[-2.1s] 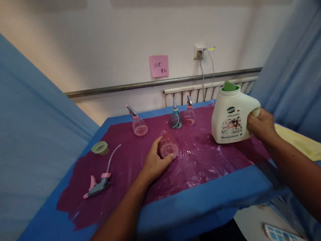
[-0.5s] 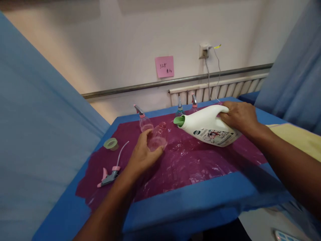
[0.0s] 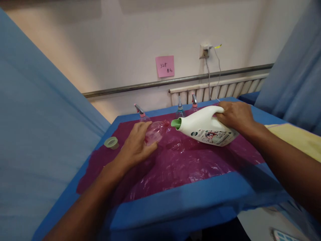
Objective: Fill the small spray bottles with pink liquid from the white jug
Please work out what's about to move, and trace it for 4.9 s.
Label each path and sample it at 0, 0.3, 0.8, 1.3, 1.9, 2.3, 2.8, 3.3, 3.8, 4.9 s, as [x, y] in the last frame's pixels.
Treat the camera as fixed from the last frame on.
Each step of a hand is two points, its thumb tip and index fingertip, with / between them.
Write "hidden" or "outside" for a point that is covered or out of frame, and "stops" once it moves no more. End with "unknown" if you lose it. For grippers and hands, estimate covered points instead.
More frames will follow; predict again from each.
left hand: [154, 142]/[155, 124] [153, 141]/[155, 121] [152, 141]/[156, 121] [151, 139]/[157, 119] [150, 138]/[158, 120] [149, 137]/[157, 120] [148, 136]/[157, 119] [148, 135]/[158, 118] stops
right hand: [217, 112]/[219, 111] [213, 112]/[217, 111] [212, 112]/[216, 111] [211, 112]/[215, 110] [208, 112]/[212, 112] stops

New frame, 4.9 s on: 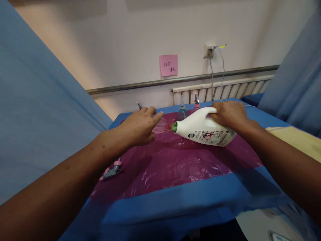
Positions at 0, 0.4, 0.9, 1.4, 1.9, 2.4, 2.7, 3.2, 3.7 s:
clear pink bottle: [161, 125] [162, 125] [162, 125] [164, 125] [166, 125] [169, 125] [171, 124] [167, 120] [174, 122]
left hand: [150, 132]/[162, 116] [151, 132]/[162, 115] [151, 131]/[163, 115] [152, 130]/[166, 116] [153, 128]/[166, 117] [157, 124]/[168, 118] [161, 122]/[170, 118] [154, 125]/[168, 114] [172, 133]/[170, 116]

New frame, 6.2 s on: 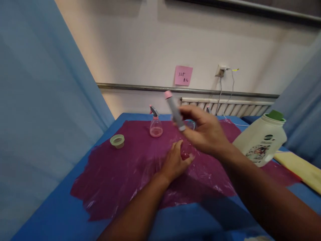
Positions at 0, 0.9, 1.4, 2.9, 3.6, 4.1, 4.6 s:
pink and grey spray head with tube: [176, 112] [191, 127] [196, 131] stops
right hand: [176, 126]/[170, 117] [192, 136]/[190, 130] [195, 140]/[194, 136] [195, 141]/[191, 137] [195, 140]/[192, 137] [193, 141]/[194, 138] [192, 142]/[194, 139]

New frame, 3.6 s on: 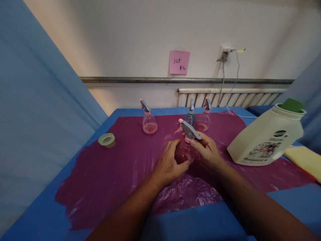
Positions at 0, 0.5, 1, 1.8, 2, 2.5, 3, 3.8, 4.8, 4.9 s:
clear pink bottle: [184, 152] [184, 152] [184, 151] [181, 149] [174, 126] [173, 124] [173, 123] stops
pink and grey spray head with tube: [189, 131] [190, 130] [191, 130] [183, 126] [177, 105] [174, 107] stops
clear pink bottle: [149, 125] [149, 125] [149, 125] [149, 125] [149, 125] [149, 125] [149, 125] [170, 142] [184, 146] [184, 145]
pink and grey spray head with tube: [145, 106] [145, 106] [145, 106] [145, 106] [145, 106] [145, 106] [145, 106] [172, 119] [189, 126] [189, 125]
left hand: [187, 161]/[182, 142] [187, 160]/[180, 140] [187, 160]/[180, 141] [184, 155]/[176, 136] [174, 146]/[161, 129] [173, 146]/[168, 134] [168, 145]/[167, 138] [154, 134]/[150, 131] [190, 151]/[181, 134] [191, 150]/[183, 135]
right hand: [189, 140]/[186, 136] [187, 141]/[189, 137] [186, 142]/[189, 138] [179, 138]/[179, 133] [174, 115]/[175, 112] [173, 113]/[174, 112] [151, 113]/[154, 103] [168, 129]/[169, 120] [186, 136]/[190, 124] [185, 137]/[189, 125]

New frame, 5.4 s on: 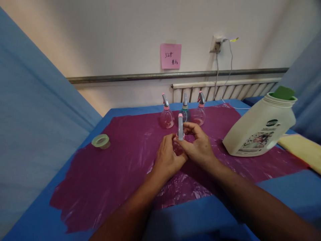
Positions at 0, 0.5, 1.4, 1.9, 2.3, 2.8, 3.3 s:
pink and grey spray head with tube: [181, 127] [179, 128] [180, 132] [179, 134] [179, 135] [196, 124] [182, 119]
right hand: [176, 138]/[181, 125] [179, 138]/[181, 125] [179, 137]/[185, 120] [181, 137]/[182, 123] [179, 139]/[178, 131] [184, 132]/[187, 122] [183, 128]/[174, 121]

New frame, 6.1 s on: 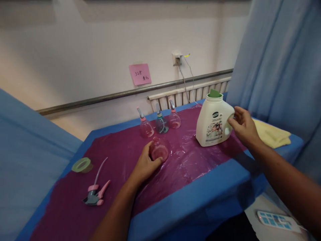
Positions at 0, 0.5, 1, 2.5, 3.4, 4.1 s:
white jug with green spout: [213, 121] [212, 122] [203, 126] [191, 130] stops
clear pink bottle: [159, 150] [159, 151] [155, 147] [139, 136] stops
left hand: [161, 158]/[154, 142] [162, 157]/[154, 143] [157, 152]/[149, 136] [134, 148]/[139, 128] [134, 149]/[141, 128] [131, 148]/[140, 128]
right hand: [226, 118]/[233, 110] [220, 115]/[221, 117] [212, 113]/[212, 115] [194, 115]/[196, 113] [193, 115]/[195, 114] [190, 116]/[193, 114]

